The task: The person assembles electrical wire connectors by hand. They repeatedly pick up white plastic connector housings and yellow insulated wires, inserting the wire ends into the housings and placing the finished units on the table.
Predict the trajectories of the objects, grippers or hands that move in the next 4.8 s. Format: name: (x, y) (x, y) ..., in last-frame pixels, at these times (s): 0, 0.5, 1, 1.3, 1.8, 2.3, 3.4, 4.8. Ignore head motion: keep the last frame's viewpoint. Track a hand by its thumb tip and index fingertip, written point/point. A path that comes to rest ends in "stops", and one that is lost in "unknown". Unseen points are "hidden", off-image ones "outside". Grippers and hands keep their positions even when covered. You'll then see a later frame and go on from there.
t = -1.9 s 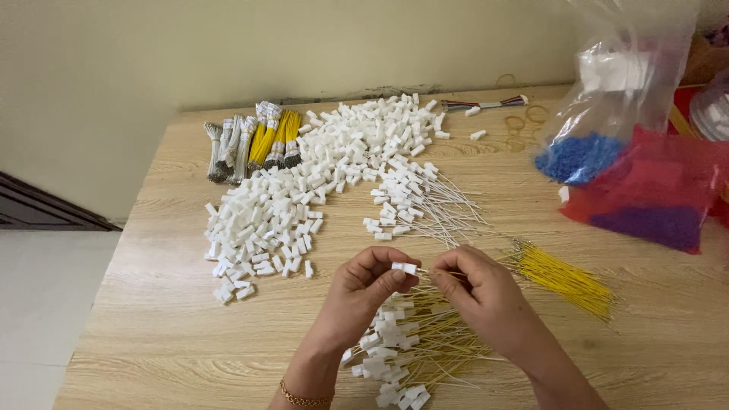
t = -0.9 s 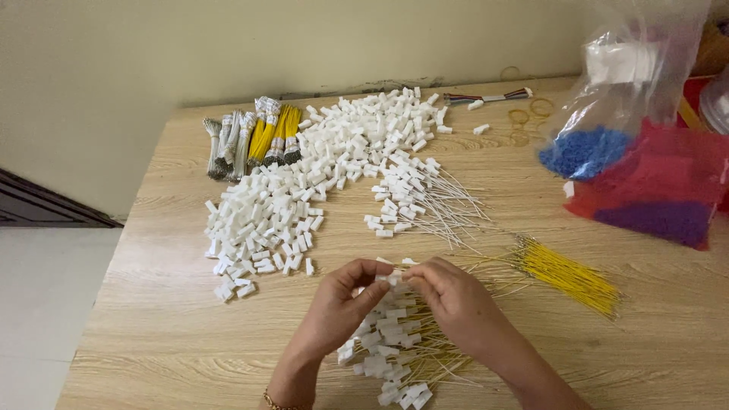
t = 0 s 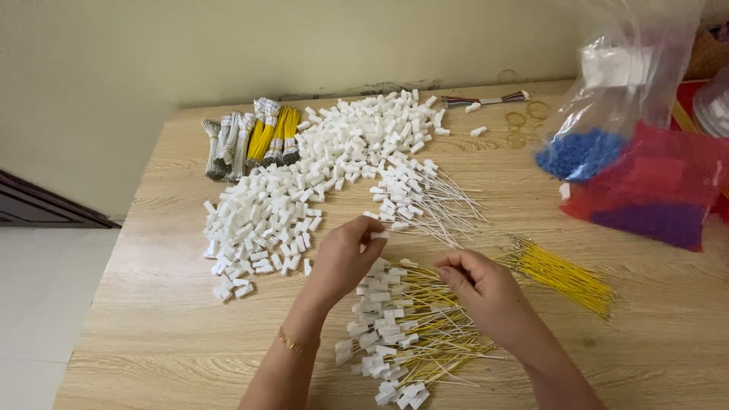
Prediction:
white connector housing with white lead: (378, 235) (390, 262) (399, 267) (400, 268) (403, 275) (408, 280) (382, 261) hidden
yellow wire: (469, 266) (454, 266) (451, 271) (448, 279) (447, 282) (448, 288) hidden hidden
left hand: (383, 240)/(379, 229) (383, 257)/(390, 256) (389, 260)/(395, 257) (388, 259)/(397, 260) (392, 269)/(398, 270) (399, 275)/(403, 273) (356, 233)/(353, 222) (407, 255)/(403, 236)
right hand: (442, 275)/(437, 267) (435, 269)/(427, 262) (433, 274)/(428, 263) (431, 282)/(430, 272) (428, 288)/(426, 272) (425, 287)/(430, 281) (476, 263)/(476, 257) (529, 238)/(524, 229)

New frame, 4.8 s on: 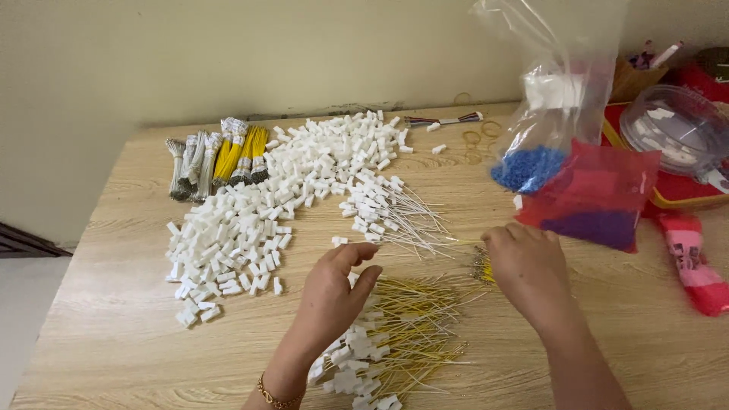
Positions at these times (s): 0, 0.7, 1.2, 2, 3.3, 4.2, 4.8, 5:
white connector housing with white lead: (340, 248) (340, 248) (340, 248) (327, 249) (361, 285) (370, 289) (370, 293) (369, 295)
yellow wire: (474, 241) (457, 245) (417, 277) (442, 289) (398, 283) (403, 287) (395, 292) (394, 295)
left hand: (378, 268)/(373, 250) (392, 267)/(385, 242) (408, 283)/(411, 282) (344, 252)/(342, 241) (352, 282)/(360, 274) (360, 284)/(368, 281) (364, 288)/(370, 285) (364, 289)/(369, 286)
right hand: (491, 248)/(486, 240) (470, 245)/(472, 237) (424, 284)/(422, 273) (426, 296)/(427, 290) (387, 288)/(389, 280) (392, 294)/(396, 289) (384, 299)/(388, 291) (382, 300)/(387, 292)

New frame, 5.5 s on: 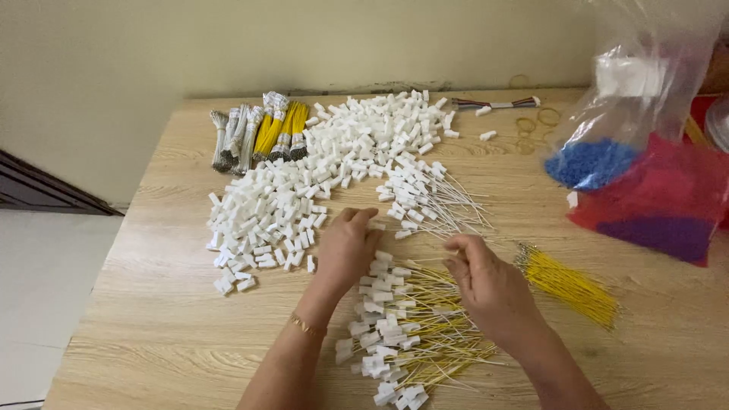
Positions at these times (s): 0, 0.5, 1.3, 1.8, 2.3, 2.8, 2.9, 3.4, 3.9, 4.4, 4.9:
white connector housing with white lead: (376, 225) (370, 238) (399, 265) (404, 268) (401, 266) (405, 274) (406, 273) (403, 279) (391, 283) (400, 267) (398, 271)
yellow wire: (453, 252) (452, 266) (445, 269) (446, 272) (442, 274) (439, 277) (440, 278) (444, 285) (440, 288) (453, 279) (447, 279)
left hand: (377, 230)/(373, 217) (374, 243)/(371, 232) (396, 266)/(402, 257) (403, 271)/(408, 261) (400, 267)/(404, 259) (399, 277)/(402, 267) (400, 276)/(404, 268) (400, 285)/(405, 278) (388, 290)/(392, 280) (394, 274)/(391, 265) (390, 237)/(385, 222)
right hand: (447, 261)/(453, 243) (435, 272)/(435, 265) (429, 271)/(432, 265) (427, 273)/(433, 268) (429, 275)/(431, 268) (421, 276)/(426, 271) (420, 278)/(427, 273) (417, 277)/(425, 272) (412, 288)/(419, 284) (501, 295)/(497, 286) (485, 302)/(482, 287)

